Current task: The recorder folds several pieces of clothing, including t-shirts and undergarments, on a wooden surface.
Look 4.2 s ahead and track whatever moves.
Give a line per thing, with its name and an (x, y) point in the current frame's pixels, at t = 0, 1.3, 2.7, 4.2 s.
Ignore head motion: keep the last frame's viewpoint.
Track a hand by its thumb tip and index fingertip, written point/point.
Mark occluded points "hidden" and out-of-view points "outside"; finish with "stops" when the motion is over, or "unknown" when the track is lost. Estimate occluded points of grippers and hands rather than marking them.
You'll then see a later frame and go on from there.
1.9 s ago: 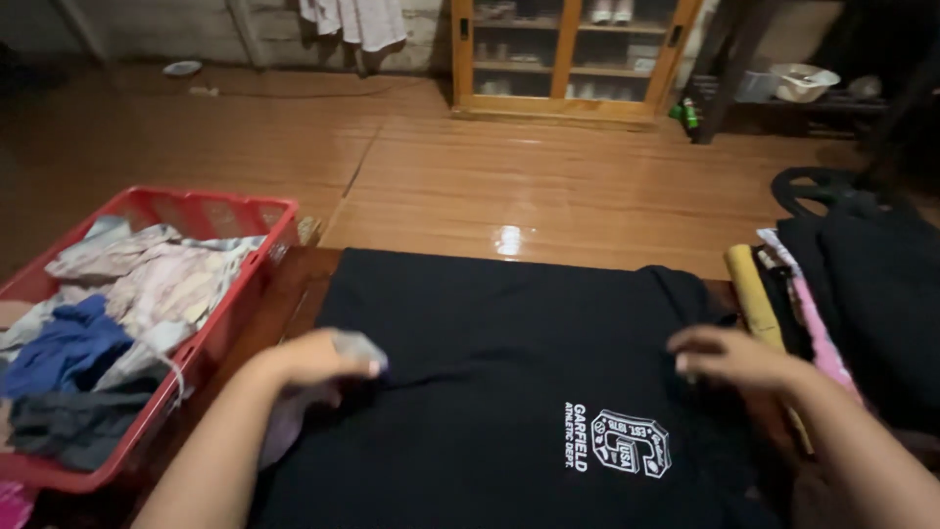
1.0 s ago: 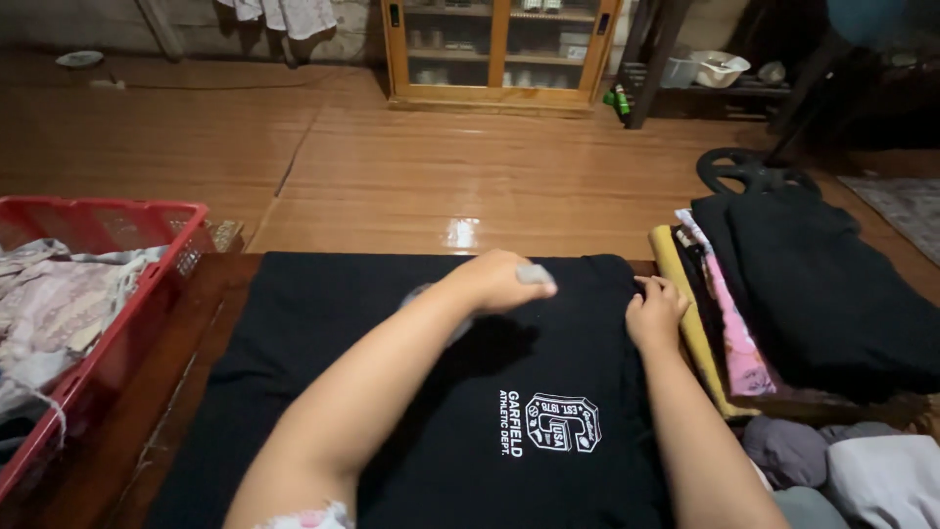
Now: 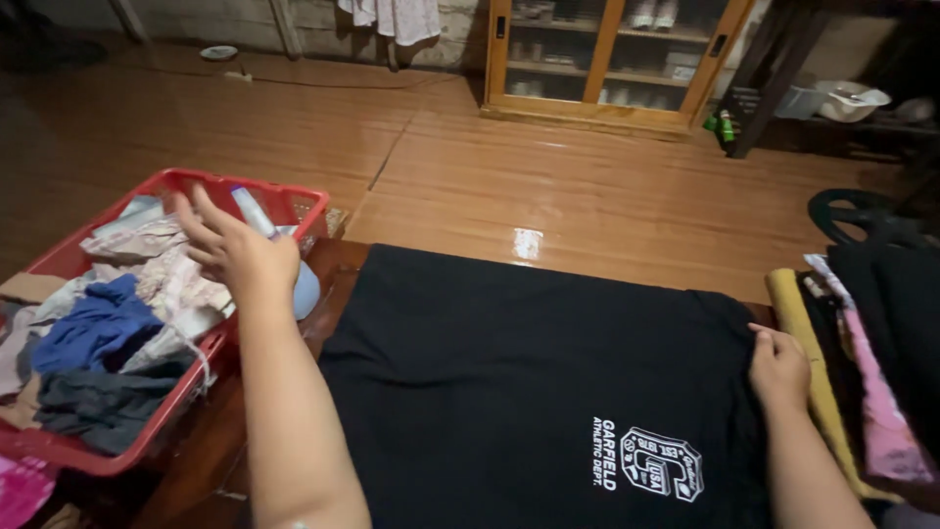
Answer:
black Garfield t-shirt: (543, 394) (523, 381) (529, 374) (536, 283)
spray bottle with purple collar: (297, 276) (276, 246) stops
left hand: (295, 241)/(193, 193) (354, 255)/(347, 258) (354, 239)/(357, 229) (511, 289)/(513, 288)
right hand: (763, 330)/(753, 325) (737, 303)/(736, 313) (770, 302)/(772, 288) (702, 266)/(701, 250)

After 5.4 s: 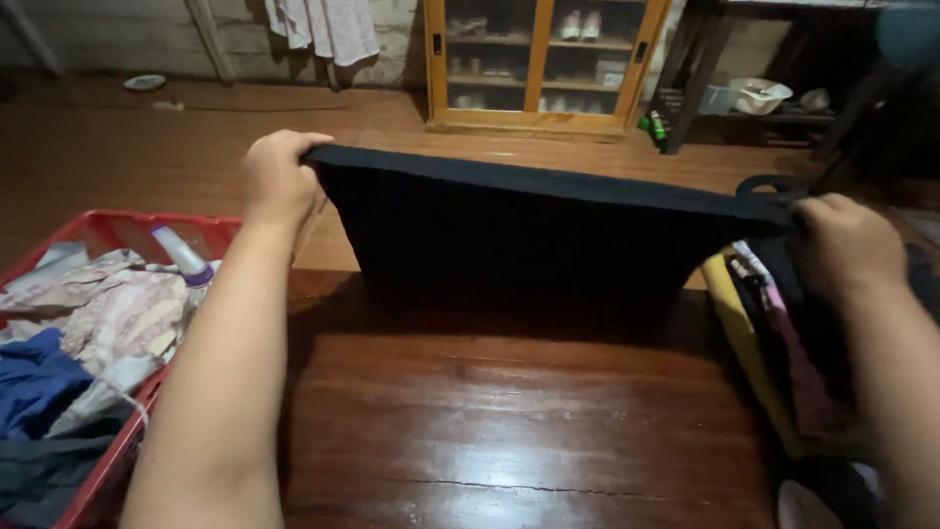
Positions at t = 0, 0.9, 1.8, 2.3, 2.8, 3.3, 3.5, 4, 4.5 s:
black Garfield t-shirt: (529, 228) (474, 346) (470, 374) (546, 294) (514, 349) (518, 349) (517, 326) (506, 261) (523, 237)
left hand: (307, 167)/(330, 149) (585, 460)/(586, 354) (537, 507)/(527, 509) (314, 278)/(314, 256) (349, 315)/(357, 309) (335, 352)/(345, 342) (295, 264)/(301, 260) (264, 164)/(251, 168) (260, 142)/(249, 159)
right hand: (805, 230)/(798, 219) (621, 422)/(604, 402) (637, 254)/(626, 257) (833, 233)/(808, 231) (706, 322)/(720, 304) (746, 403)/(760, 411) (800, 297)/(791, 299) (829, 194)/(822, 178) (820, 168)/(811, 151)

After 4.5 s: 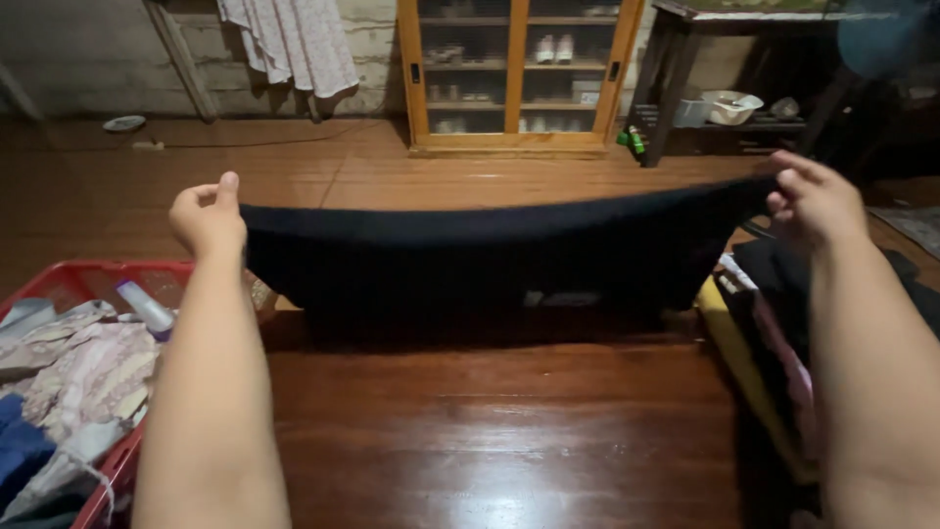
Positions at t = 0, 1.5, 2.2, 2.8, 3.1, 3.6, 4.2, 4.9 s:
black Garfield t-shirt: (499, 257) (500, 406) (457, 380) (467, 388) (470, 391) (498, 398) (477, 406) (476, 408)
left hand: (230, 177)/(220, 195) (331, 402)/(322, 373) (569, 289)/(562, 283) (547, 297)/(537, 288) (543, 306)/(541, 291) (530, 307)/(540, 302) (539, 414)/(545, 401) (532, 314)/(521, 322)
right hand: (777, 176)/(768, 160) (707, 391)/(719, 357) (667, 304)/(665, 290) (649, 295)/(659, 292) (655, 309)/(643, 277) (642, 430)/(606, 378) (729, 442)/(708, 414) (665, 348)/(660, 349)

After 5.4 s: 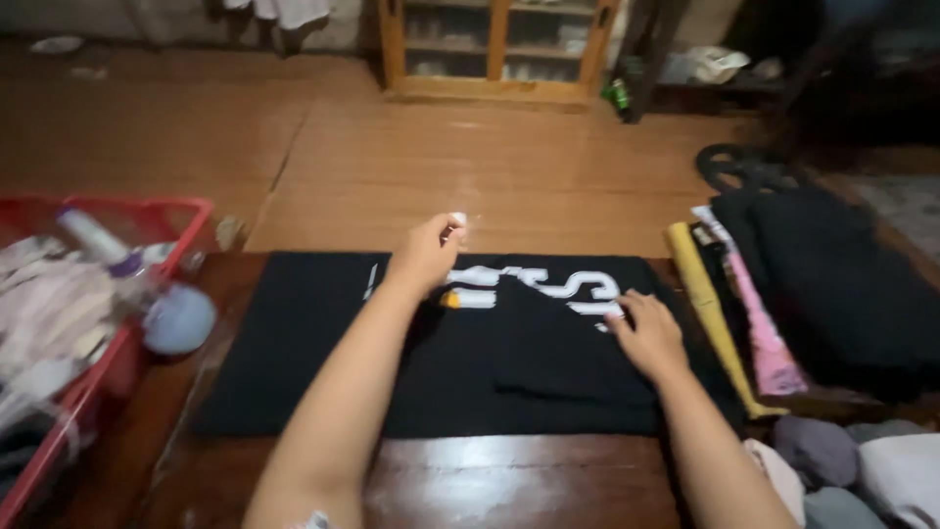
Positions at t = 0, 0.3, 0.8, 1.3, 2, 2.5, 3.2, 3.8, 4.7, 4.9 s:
black Garfield t-shirt: (463, 350) (458, 347) (444, 351) (455, 354) (449, 362) (449, 362) (462, 363) (452, 363) (486, 342) (471, 369)
left hand: (461, 233)/(457, 227) (361, 283)/(345, 259) (338, 292)/(321, 270) (276, 237)/(268, 239) (293, 233)/(288, 221) (321, 264)/(317, 267) (433, 268)/(433, 260) (446, 292)/(425, 284) (300, 254)/(307, 240) (231, 300)/(256, 268)
right hand: (611, 316)/(619, 299) (600, 322)/(617, 290) (599, 324)/(615, 298) (518, 270)/(531, 242) (516, 277)/(530, 245) (516, 275)/(531, 245) (465, 276)/(453, 239) (518, 271)/(514, 255) (720, 184)/(724, 174) (749, 297)/(722, 276)

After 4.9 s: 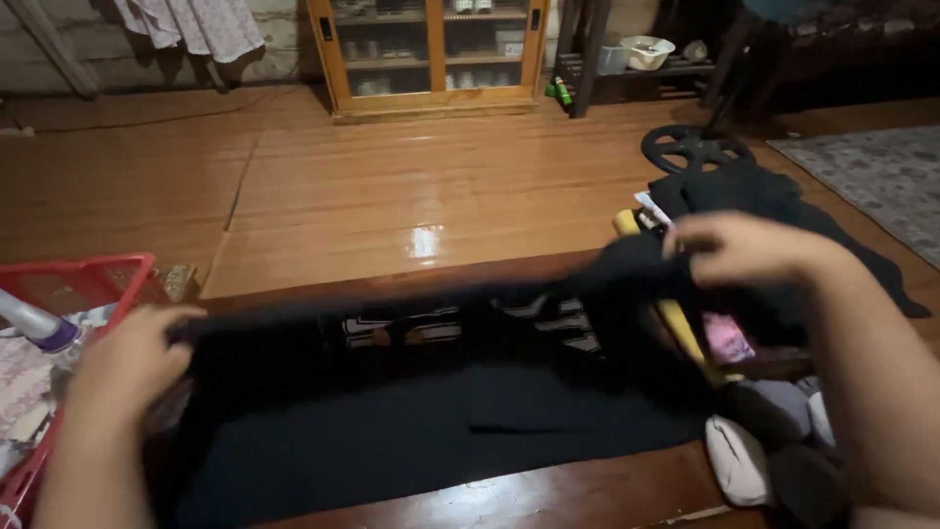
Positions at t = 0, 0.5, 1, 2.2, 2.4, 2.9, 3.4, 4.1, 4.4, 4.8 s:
black Garfield t-shirt: (441, 389) (432, 399) (447, 396) (447, 379) (441, 372) (435, 367) (443, 366) stops
left hand: (179, 357)/(204, 320) (209, 394)/(191, 380) (216, 410)/(170, 423) (211, 321)/(203, 336) (215, 314)/(204, 339) (205, 310)/(194, 326) (199, 314)/(196, 328) (225, 329)/(216, 322) (216, 313)/(207, 311) (224, 333)/(202, 309)
right hand: (695, 279)/(668, 262) (605, 285)/(623, 288) (619, 277)/(626, 284) (640, 251)/(644, 241) (628, 249)/(638, 241) (618, 244)/(631, 247) (629, 244)/(622, 244) (612, 271)/(619, 253) (614, 273)/(621, 257) (609, 279)/(616, 259)

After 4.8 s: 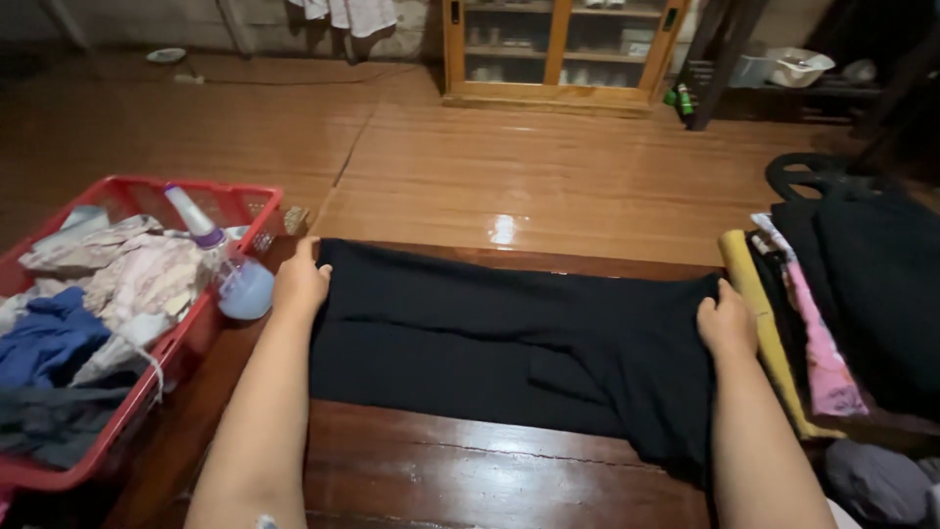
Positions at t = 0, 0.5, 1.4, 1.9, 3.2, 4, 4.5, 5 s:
black Garfield t-shirt: (514, 347) (507, 348) (513, 353) (506, 347) (496, 350) (511, 358) (505, 338) (540, 355)
left hand: (328, 267)/(314, 242) (311, 285)/(324, 272) (654, 417)/(667, 409) (600, 377)/(616, 383) (574, 412)/(562, 404) (463, 304)/(434, 250) (324, 292)/(288, 293) (317, 307)/(319, 303)
right hand: (710, 298)/(723, 279) (704, 299)/(716, 277) (722, 506)/(720, 403) (747, 325)/(734, 313) (646, 323)/(660, 327) (654, 300)/(680, 273) (588, 268)/(598, 228) (454, 334)/(446, 301)

